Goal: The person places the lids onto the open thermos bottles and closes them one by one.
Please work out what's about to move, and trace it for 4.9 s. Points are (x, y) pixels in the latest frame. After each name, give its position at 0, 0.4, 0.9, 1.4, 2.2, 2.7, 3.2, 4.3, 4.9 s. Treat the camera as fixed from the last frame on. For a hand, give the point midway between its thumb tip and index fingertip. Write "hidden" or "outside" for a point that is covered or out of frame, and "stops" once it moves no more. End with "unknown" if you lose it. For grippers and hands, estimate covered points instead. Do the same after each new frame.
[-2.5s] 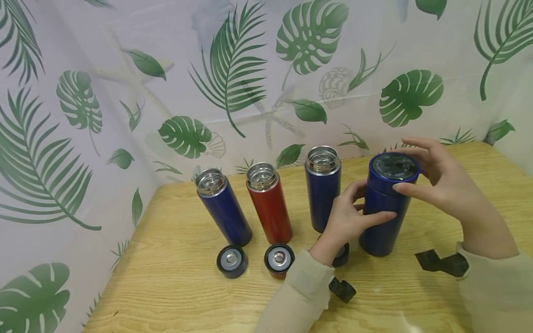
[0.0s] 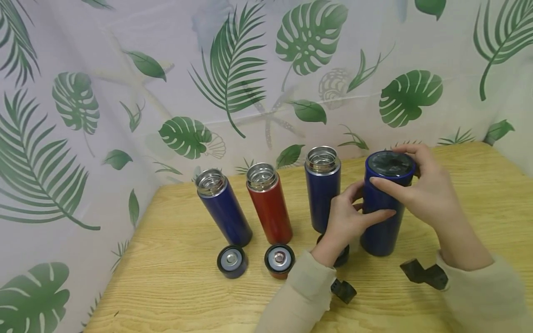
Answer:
blue thermos bottle: (383, 215) (382, 216) (382, 216) (384, 212) (386, 207) (387, 195) stops
blue thermos lid: (390, 170) (387, 174) (389, 174) (392, 171) (396, 166) (398, 154) stops
left hand: (382, 192) (381, 193) (380, 194) (382, 192) (371, 200) (363, 204) (361, 205) (330, 216) (321, 213)
right hand: (383, 165) (381, 170) (383, 168) (384, 168) (391, 162) (396, 150) (398, 151) (369, 182) (351, 201)

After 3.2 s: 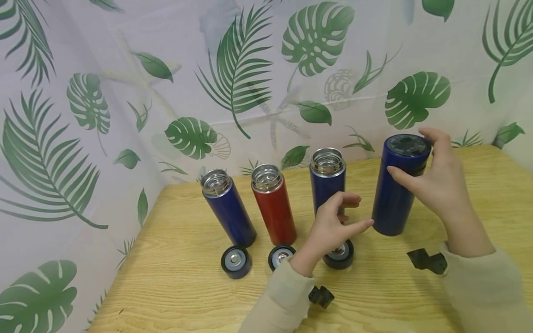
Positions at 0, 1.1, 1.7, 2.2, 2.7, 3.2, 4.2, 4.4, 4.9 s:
left hand: (366, 205) (334, 216) (325, 212) (326, 214) (328, 215) stops
right hand: (404, 150) (375, 180) (356, 200) (345, 209) (337, 219) (333, 227) (334, 240) (334, 242) (335, 244)

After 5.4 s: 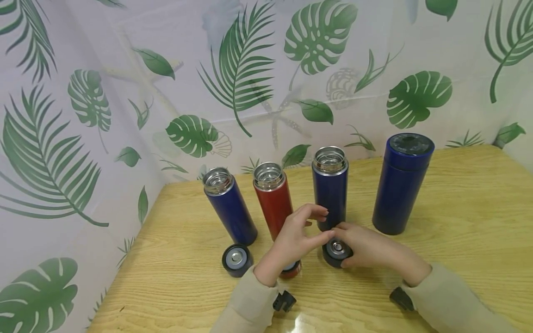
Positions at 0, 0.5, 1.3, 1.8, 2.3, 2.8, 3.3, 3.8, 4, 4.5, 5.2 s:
blue thermos bottle: (331, 192) (331, 192) (331, 192) (331, 192) (331, 192) (331, 192) (331, 192) (331, 192) (330, 193) (334, 202) (335, 211)
blue thermos lid: (337, 251) (339, 248) (354, 232) (360, 221) (365, 216) (366, 211) (368, 202) (369, 201) (371, 198) (378, 192) (380, 192)
left hand: (333, 217) (333, 217) (332, 210) (329, 193) (329, 179) (328, 172) (330, 173) (332, 176) (333, 177) (336, 184) (338, 192)
right hand: (338, 244) (338, 240) (348, 225) (355, 216) (358, 212) (359, 206) (362, 198) (363, 197) (364, 194) (371, 188) (373, 189)

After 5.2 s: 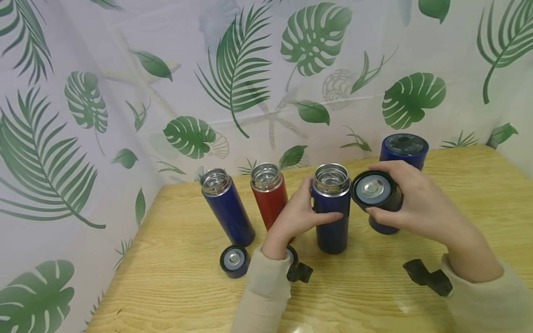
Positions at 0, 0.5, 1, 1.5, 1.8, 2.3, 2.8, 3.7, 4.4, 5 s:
blue thermos bottle: (331, 211) (334, 215) (335, 219) (335, 219) (334, 219) (334, 218) (334, 221) stops
blue thermos lid: (376, 191) (378, 189) (381, 190) (380, 183) (375, 173) (350, 169) (338, 178) (335, 183) stops
right hand: (369, 188) (372, 187) (374, 186) (371, 180) (366, 171) (349, 168) (335, 175) (333, 183) (336, 177) (334, 178)

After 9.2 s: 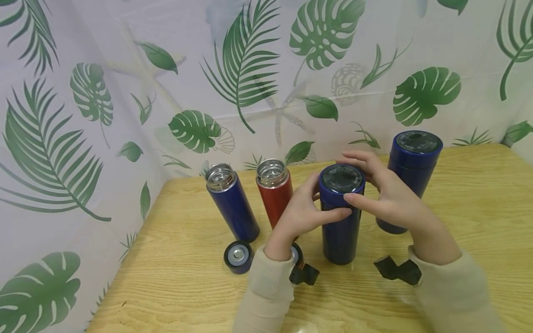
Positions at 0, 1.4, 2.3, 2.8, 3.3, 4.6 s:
right hand: (345, 173) (341, 180) (341, 177) (337, 179) stops

